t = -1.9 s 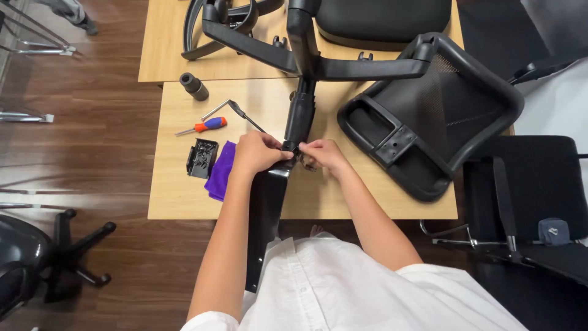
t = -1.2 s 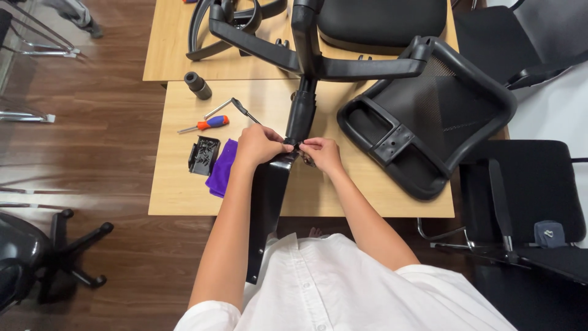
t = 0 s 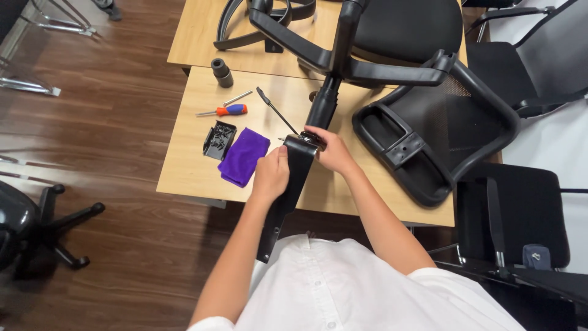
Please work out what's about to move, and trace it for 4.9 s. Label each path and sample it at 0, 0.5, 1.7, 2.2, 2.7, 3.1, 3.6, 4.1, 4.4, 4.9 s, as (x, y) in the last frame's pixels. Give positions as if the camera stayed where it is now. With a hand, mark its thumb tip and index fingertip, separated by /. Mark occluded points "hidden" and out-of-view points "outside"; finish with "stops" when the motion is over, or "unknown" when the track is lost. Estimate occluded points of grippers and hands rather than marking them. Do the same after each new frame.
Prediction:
black chair base with gas lift and metal bracket: (322, 109) (322, 110) (320, 103) (329, 93) (336, 91) (324, 105) (325, 107) (319, 105) (315, 101) (314, 90)
left hand: (284, 146)/(285, 157) (285, 146)/(284, 161) (281, 141)/(280, 161) (300, 109)/(298, 114) (316, 102)/(310, 94) (292, 158)/(286, 138) (292, 167)/(287, 158) (294, 161)/(291, 155) (291, 157)/(288, 150) (300, 140)/(296, 135)
right hand: (308, 147)/(305, 127) (312, 147)/(304, 131) (308, 132)/(300, 123) (318, 110)/(311, 105) (328, 105)/(323, 104) (313, 140)/(302, 127) (305, 147)/(298, 136) (306, 141)/(299, 130) (303, 141)/(297, 129) (308, 121)/(302, 114)

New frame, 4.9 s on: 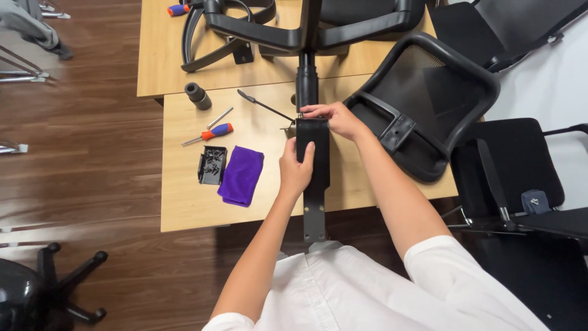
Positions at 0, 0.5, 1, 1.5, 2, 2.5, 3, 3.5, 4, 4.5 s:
black chair base with gas lift and metal bracket: (307, 88) (310, 77) (315, 73) (314, 73) (314, 68) stops
black mesh chair backrest: (423, 103) (423, 103) (423, 103) (423, 101) (431, 119) (460, 124) (510, 130) (474, 140) (403, 182) (340, 219)
left hand: (311, 143)/(305, 139) (319, 127)/(311, 123) (309, 113)/(298, 113) (311, 105)/(300, 104) (302, 104)/(301, 105) (331, 124)/(327, 116) (346, 128)/(338, 114) (347, 114)/(333, 111) (315, 139)/(302, 129) (279, 167)/(263, 144)
right hand: (311, 122)/(303, 116) (317, 109)/(310, 102) (377, 95)/(385, 83) (376, 110)/(384, 113) (389, 96)/(394, 103) (438, 93)/(425, 105) (486, 81)/(464, 90) (505, 60)/(478, 70) (467, 99)/(457, 124) (409, 154)/(409, 183)

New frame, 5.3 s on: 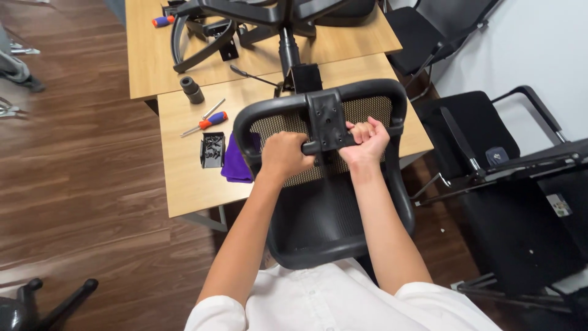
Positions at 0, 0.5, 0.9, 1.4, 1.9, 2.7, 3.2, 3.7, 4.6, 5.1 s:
black chair base with gas lift and metal bracket: (289, 55) (289, 55) (287, 49) (284, 51) (286, 49) (282, 38) (280, 44) stops
black mesh chair backrest: (331, 175) (362, 169) (369, 167) (407, 163) (414, 147) (414, 147) (411, 176) (347, 176) (309, 159) (298, 158)
left hand: (309, 152)/(304, 149) (251, 124)/(259, 130) (296, 145)/(295, 138) (298, 103)/(291, 110) (294, 97)/(293, 104) (289, 84)/(289, 90) (290, 113)/(287, 119) (303, 165)/(297, 149) (292, 154)/(292, 151) (284, 152)/(286, 149)
right hand: (370, 118)/(374, 138) (404, 115)/(409, 136) (418, 114)/(424, 136) (443, 118)/(449, 139) (438, 106)/(447, 124) (443, 108)/(449, 126) (433, 134)/(435, 151) (372, 140)/(374, 154) (338, 131)/(343, 142) (334, 131)/(335, 137)

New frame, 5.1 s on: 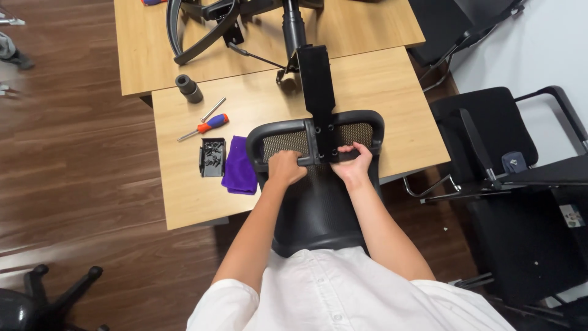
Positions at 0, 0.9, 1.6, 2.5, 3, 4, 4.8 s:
black mesh chair backrest: (317, 184) (313, 172) (312, 162) (304, 162) stops
left hand: (299, 166)/(301, 162) (296, 151)/(292, 145) (279, 143)/(277, 138) (214, 163)/(209, 165) (222, 139)/(225, 133) (211, 151)/(206, 146) (220, 167)/(221, 166)
right hand: (353, 141)/(355, 149) (347, 134)/(334, 140) (270, 129)/(269, 122) (237, 151)/(237, 143) (238, 143)/(239, 128) (248, 144)/(246, 133) (224, 139)/(225, 131)

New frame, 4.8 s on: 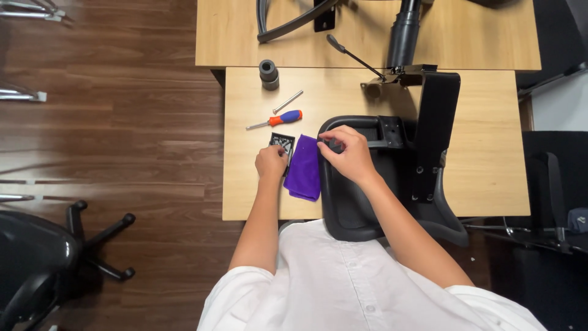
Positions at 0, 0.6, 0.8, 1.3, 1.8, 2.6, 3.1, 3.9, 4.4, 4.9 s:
black mesh chair backrest: (384, 179) (384, 179) (384, 179) (384, 179) (384, 179) (372, 181) (375, 184) (398, 208) (409, 214) (407, 213)
small dark screw: hidden hidden hidden (311, 134) (319, 134) (425, 142) (444, 159) (431, 180) (427, 176) (424, 173)
left hand: (284, 153)/(283, 152) (285, 146)/(283, 142) (287, 143)/(285, 140) (308, 138)/(309, 133) (316, 137)/(315, 132) (372, 130)/(364, 136) (377, 143)/(372, 143) (392, 199)/(392, 162) (404, 197)/(408, 172) (404, 202)/(407, 171)
right hand: (319, 145)/(322, 136) (328, 145)/(329, 138) (328, 145)/(328, 138) (312, 143)/(312, 130) (319, 141)/(320, 130) (423, 146)/(429, 140) (444, 163)/(448, 155) (433, 185)/(438, 176) (428, 180)/(431, 171) (426, 178)/(429, 169)

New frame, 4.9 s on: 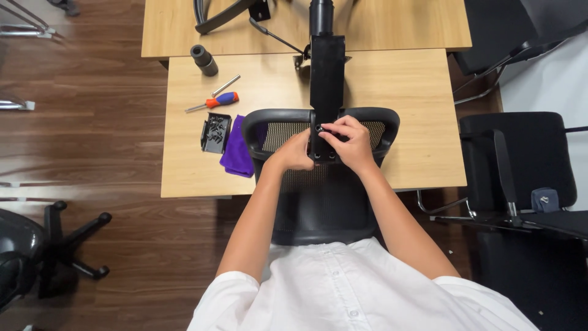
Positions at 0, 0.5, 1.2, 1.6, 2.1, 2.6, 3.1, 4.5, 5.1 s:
black mesh chair backrest: (322, 177) (320, 176) (319, 174) (317, 175) (316, 172) (315, 162) (305, 165) (310, 177) (304, 189)
orange and blue screwdriver: (214, 102) (214, 102) (214, 102) (214, 102) (214, 102) (214, 102) (209, 105) (223, 88) (300, 104)
left hand: (316, 165)/(320, 136) (313, 160)/(317, 137) (321, 149)/(319, 133) (320, 149)/(319, 135) (329, 141)/(327, 129) (332, 137)/(329, 121) (325, 147)/(326, 137) (321, 149)/(315, 132) (318, 149)/(322, 137)
right hand: (322, 134)/(323, 124) (320, 134)/(322, 125) (319, 134)/(320, 123) (320, 136)/(321, 117) (231, 112)/(230, 100) (213, 105)/(207, 94) (224, 111)/(225, 105) (239, 108)/(243, 93) (318, 121)/(315, 106)

